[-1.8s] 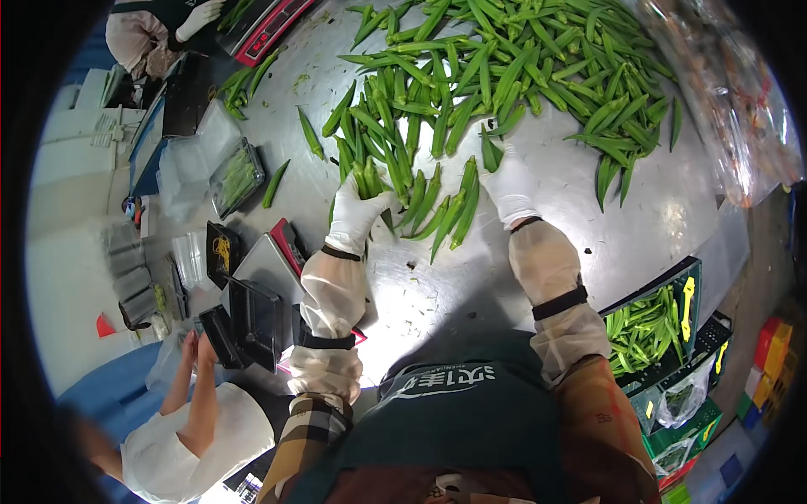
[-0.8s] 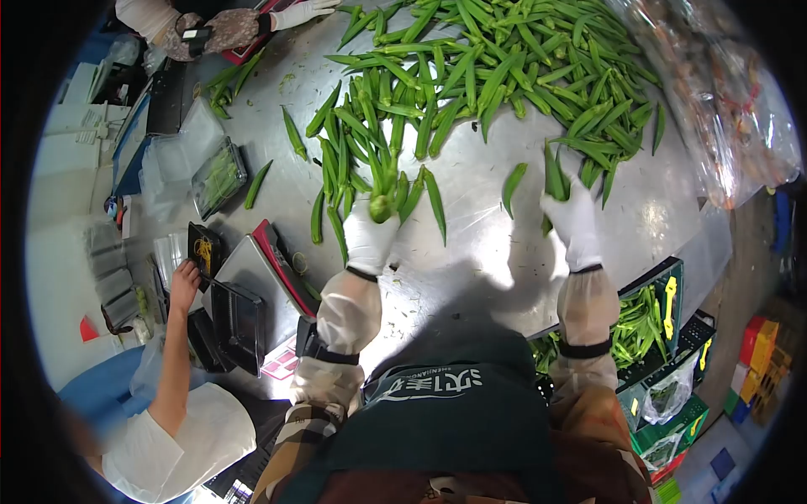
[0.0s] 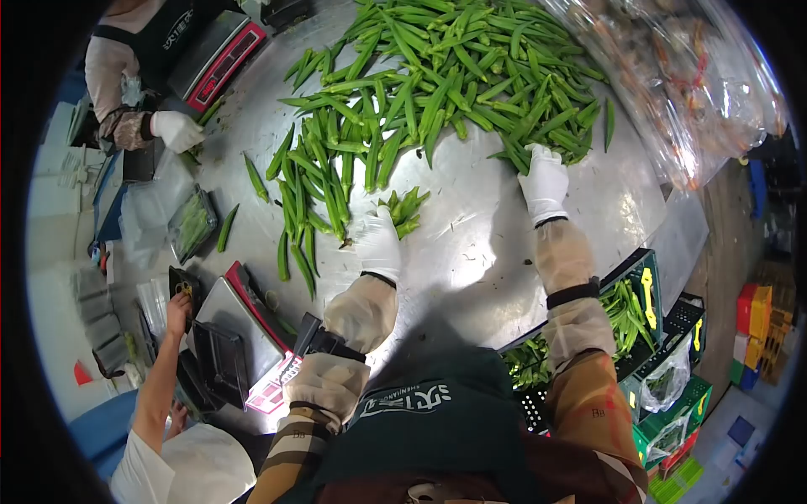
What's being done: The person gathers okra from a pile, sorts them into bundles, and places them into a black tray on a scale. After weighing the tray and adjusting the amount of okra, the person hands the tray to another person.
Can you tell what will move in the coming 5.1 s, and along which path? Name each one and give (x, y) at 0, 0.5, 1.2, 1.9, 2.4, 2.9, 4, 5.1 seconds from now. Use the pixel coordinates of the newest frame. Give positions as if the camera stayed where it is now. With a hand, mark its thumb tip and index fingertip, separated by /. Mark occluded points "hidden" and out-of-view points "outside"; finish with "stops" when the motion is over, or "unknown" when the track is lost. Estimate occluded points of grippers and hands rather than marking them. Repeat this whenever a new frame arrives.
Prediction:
bunch of green okra: (402, 212) (409, 273) (388, 346) (405, 325) (406, 314) (382, 311) (312, 345) (216, 364)
small handful of okra: (522, 159) (445, 266) hidden hidden hidden hidden hidden hidden
left hand: (393, 228)/(373, 206) (393, 296)/(401, 272) (327, 358)/(363, 341) (351, 342)/(383, 324) (347, 328)/(377, 307) (329, 328)/(370, 303) (247, 381)/(275, 352) (189, 398)/(191, 369)
right hand: (525, 172)/(531, 149) (439, 275)/(430, 247) (403, 359)/(387, 332) (406, 357)/(409, 324) (422, 343)/(415, 326) (607, 356)/(609, 356) (313, 347)/(307, 326) (194, 388)/(198, 359)

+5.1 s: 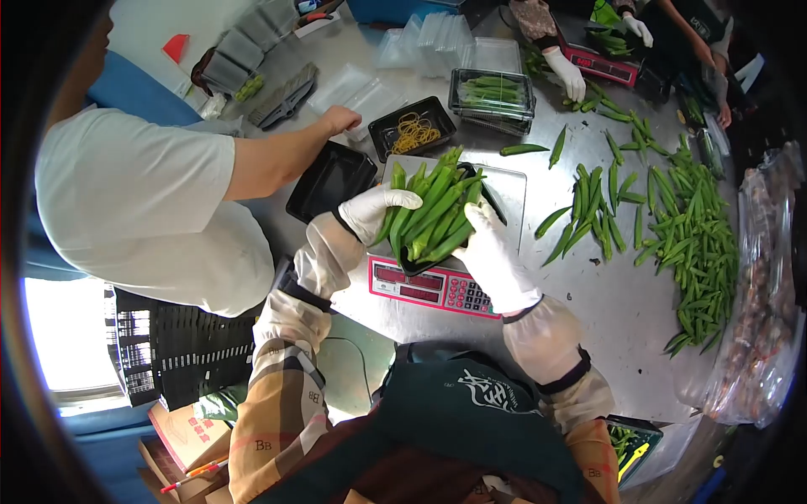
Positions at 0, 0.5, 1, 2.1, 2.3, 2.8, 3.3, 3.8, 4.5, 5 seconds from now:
bunch of green okra: (431, 212) (431, 214) (465, 226) stops
left hand: (419, 205)/(442, 190) (442, 217)/(464, 190) (425, 197)/(433, 178) (474, 220)/(477, 173) (427, 207)/(422, 172) (377, 213)/(360, 189) (371, 221)/(358, 195) (336, 213)/(326, 194) (393, 208)/(385, 186) (388, 217)/(382, 196)
right hand: (468, 212)/(467, 195) (439, 203)/(445, 190) (528, 241)/(523, 213) (608, 247)/(623, 228) (621, 248)/(619, 238) (491, 234)/(489, 187) (529, 222)/(523, 197) (570, 228)/(565, 209) (612, 362)/(615, 359) (577, 255)/(583, 255)

